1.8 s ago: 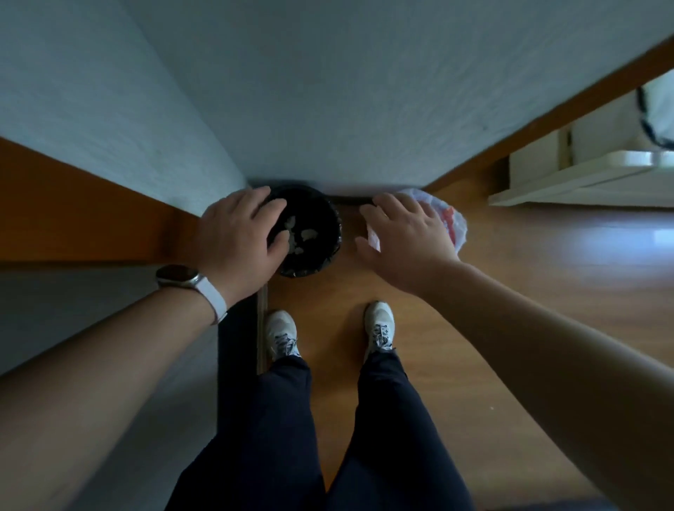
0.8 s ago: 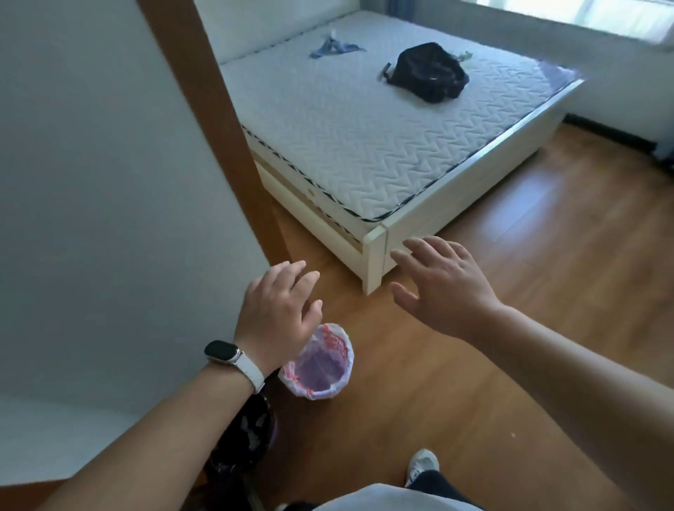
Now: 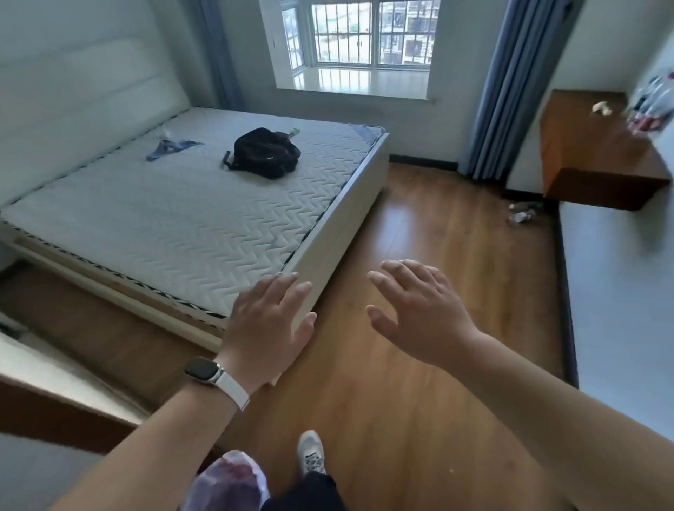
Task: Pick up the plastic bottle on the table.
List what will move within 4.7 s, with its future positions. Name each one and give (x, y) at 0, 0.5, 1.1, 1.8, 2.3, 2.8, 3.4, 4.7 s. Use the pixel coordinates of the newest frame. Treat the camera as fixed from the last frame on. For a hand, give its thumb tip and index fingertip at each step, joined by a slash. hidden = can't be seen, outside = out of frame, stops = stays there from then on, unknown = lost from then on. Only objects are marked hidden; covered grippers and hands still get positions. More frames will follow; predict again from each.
left hand: (309, 316)/(302, 289) (316, 215)/(316, 204) (359, 164)/(362, 156) (462, 104)/(463, 100) (492, 90)/(495, 87) (508, 65)/(513, 63) (545, 57)/(550, 57) (661, 68)/(671, 67)
right hand: (372, 308)/(377, 277) (352, 209)/(363, 194) (403, 158)/(415, 154) (506, 106)/(514, 106) (534, 87)/(544, 90) (533, 61)/(544, 64) (569, 60)/(578, 63) outside

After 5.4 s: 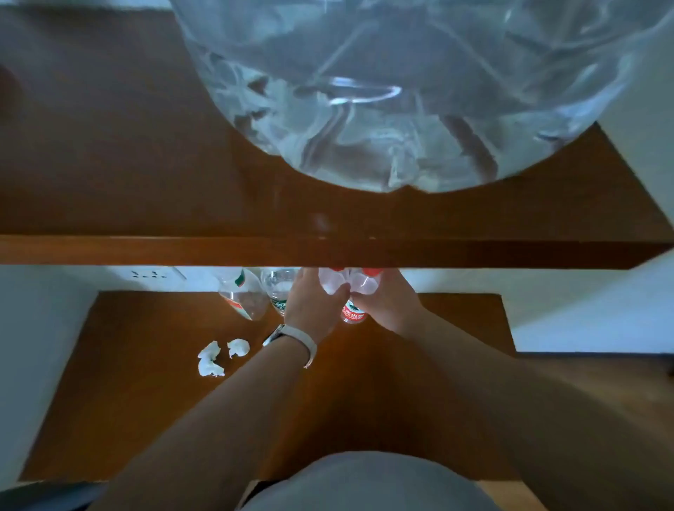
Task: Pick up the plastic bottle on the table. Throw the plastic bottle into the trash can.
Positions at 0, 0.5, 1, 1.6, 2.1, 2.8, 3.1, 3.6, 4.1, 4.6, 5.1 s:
red-capped bottle with blue and red label: (333, 284) (353, 300) (476, 341) outside outside outside outside outside outside outside outside
red-capped bottle with red and white label: (359, 296) (396, 313) (547, 360) outside outside outside outside outside outside outside outside
left hand: (344, 284)/(319, 269) (370, 303)/(349, 275) (515, 346)/(493, 311) outside outside outside outside outside outside outside outside
right hand: (349, 295)/(361, 293) (385, 311)/(405, 287) (567, 360)/(596, 357) outside outside outside outside unknown

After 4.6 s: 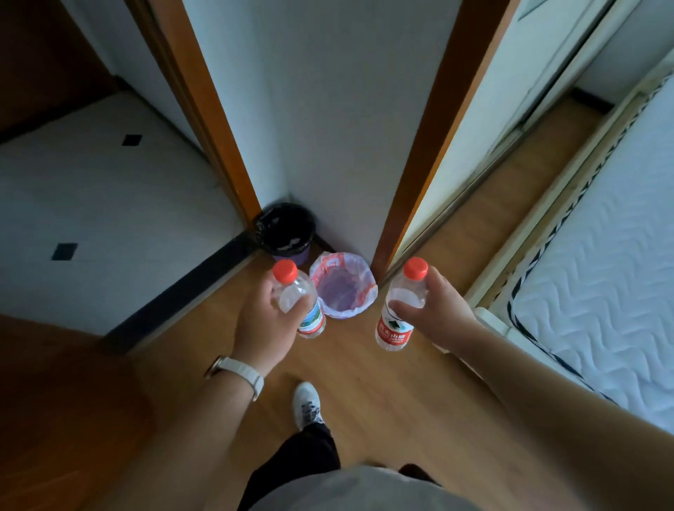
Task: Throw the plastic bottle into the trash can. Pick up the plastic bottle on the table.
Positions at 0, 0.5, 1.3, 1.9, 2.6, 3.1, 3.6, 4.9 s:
red-capped bottle with blue and red label: (300, 300) (291, 263) (332, 282) (328, 290) (328, 290) (328, 290) hidden hidden
red-capped bottle with red and white label: (402, 306) (372, 287) (359, 295) (343, 292) (343, 292) (343, 292) hidden hidden
left hand: (312, 297)/(298, 281) (295, 250)/(285, 239) (339, 276)/(333, 270) (331, 274)/(329, 264) (310, 231)/(312, 214) (360, 218)/(370, 196) (653, 311)/(668, 279) outside
right hand: (390, 303)/(404, 275) (348, 263)/(365, 247) (349, 278)/(360, 269) (352, 274)/(358, 266) (347, 229)/(355, 217) (418, 223)/(429, 207) outside unknown

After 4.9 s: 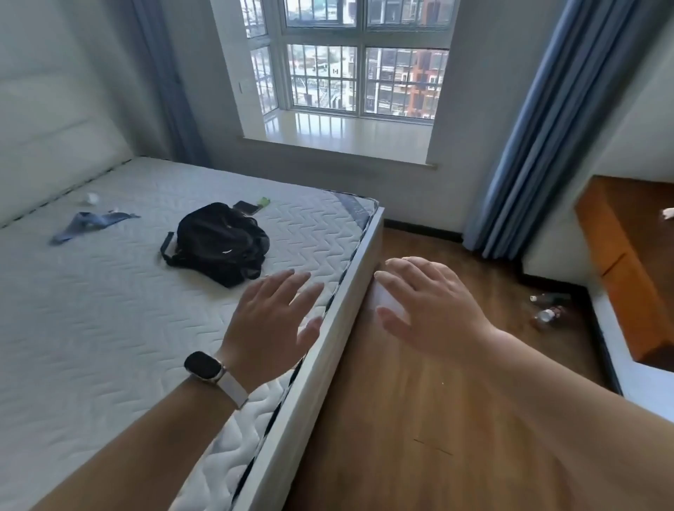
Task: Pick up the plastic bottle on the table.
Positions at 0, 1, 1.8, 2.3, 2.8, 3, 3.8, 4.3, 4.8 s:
left hand: (314, 317)/(314, 289) (436, 230)/(438, 217) (582, 194)/(587, 181) (569, 156)/(578, 146) (591, 145)/(600, 141) (610, 149)/(620, 145) outside outside outside
right hand: (383, 308)/(384, 276) (494, 242)/(505, 232) (641, 208)/(651, 206) (614, 159)/(626, 159) (634, 153)/(649, 158) (649, 161)/(662, 166) outside outside outside

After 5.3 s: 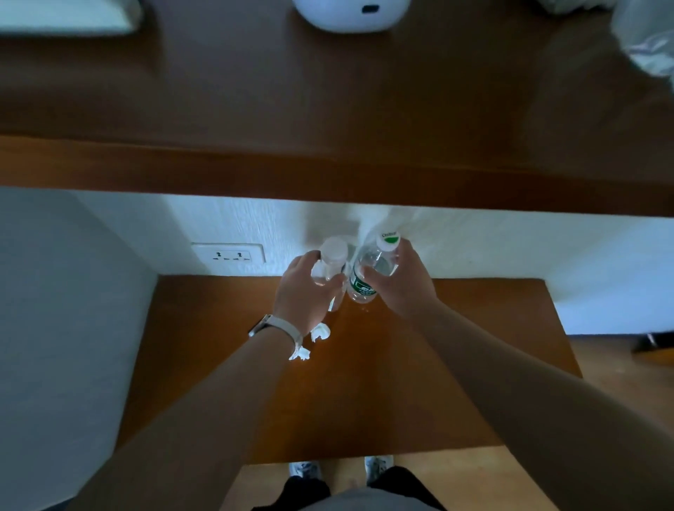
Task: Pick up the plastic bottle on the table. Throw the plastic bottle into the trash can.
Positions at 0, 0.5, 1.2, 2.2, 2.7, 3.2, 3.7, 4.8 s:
white-capped bottle with orange and white label: (332, 274) (396, 287) outside outside outside outside outside outside
clear bottle with dark green label: (373, 269) (458, 302) outside outside outside outside outside outside
left hand: (340, 272)/(324, 254) (414, 293)/(397, 262) outside outside outside outside outside outside
right hand: (359, 267)/(380, 244) (454, 301)/(479, 282) outside outside outside outside outside outside

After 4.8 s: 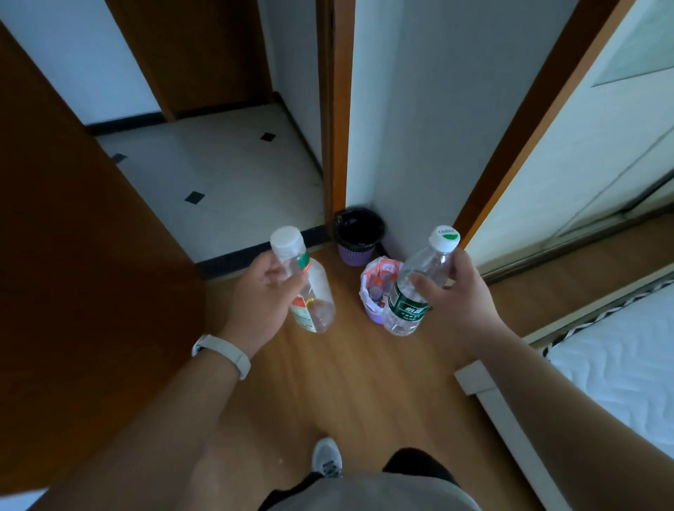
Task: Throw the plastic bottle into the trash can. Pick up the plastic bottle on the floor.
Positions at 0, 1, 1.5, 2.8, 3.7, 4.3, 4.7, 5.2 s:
white-capped bottle with orange and white label: (305, 281) (358, 175) (380, 184) (383, 278) (383, 278) (383, 278) (383, 278) hidden
clear bottle with dark green label: (419, 282) (418, 226) (426, 243) (397, 297) (397, 297) (397, 297) (397, 297) hidden
left hand: (305, 274)/(298, 255) (359, 175)/(356, 166) (383, 185)/(382, 182) (381, 277)/(384, 274) (400, 206)/(409, 204) (442, 191)/(460, 192) (516, 252)/(544, 255) (640, 393)/outside
right hand: (414, 275)/(433, 258) (413, 197)/(427, 198) (420, 211)/(434, 213) (395, 289)/(408, 292) (411, 222)/(423, 226) (449, 217)/(475, 231) (518, 303)/(555, 325) (640, 503)/outside

